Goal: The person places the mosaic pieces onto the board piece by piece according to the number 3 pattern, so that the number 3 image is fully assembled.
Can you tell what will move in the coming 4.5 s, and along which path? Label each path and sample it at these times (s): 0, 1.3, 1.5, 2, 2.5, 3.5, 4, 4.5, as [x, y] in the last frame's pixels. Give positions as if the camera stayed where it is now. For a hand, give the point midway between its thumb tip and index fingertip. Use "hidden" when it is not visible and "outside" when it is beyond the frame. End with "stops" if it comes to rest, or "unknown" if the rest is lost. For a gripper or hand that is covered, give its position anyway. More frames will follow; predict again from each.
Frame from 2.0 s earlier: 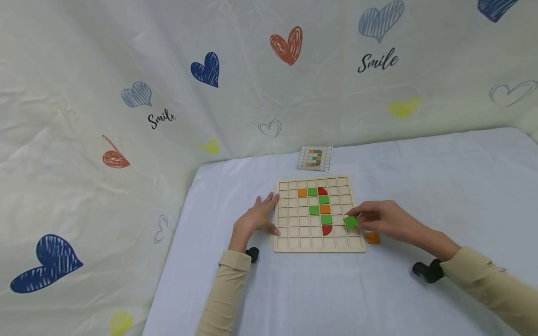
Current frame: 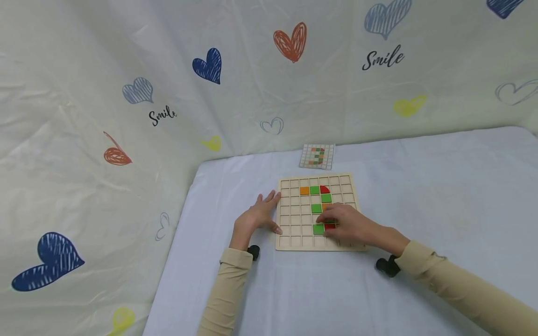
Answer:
orange square mosaic tile: [375, 238] [375, 238] [375, 237] [377, 234] [375, 230] [343, 226] [322, 227] [309, 231]
right hand: [328, 231] [380, 238] [380, 239] [381, 235] [384, 231] [353, 229] [332, 230] [317, 233]

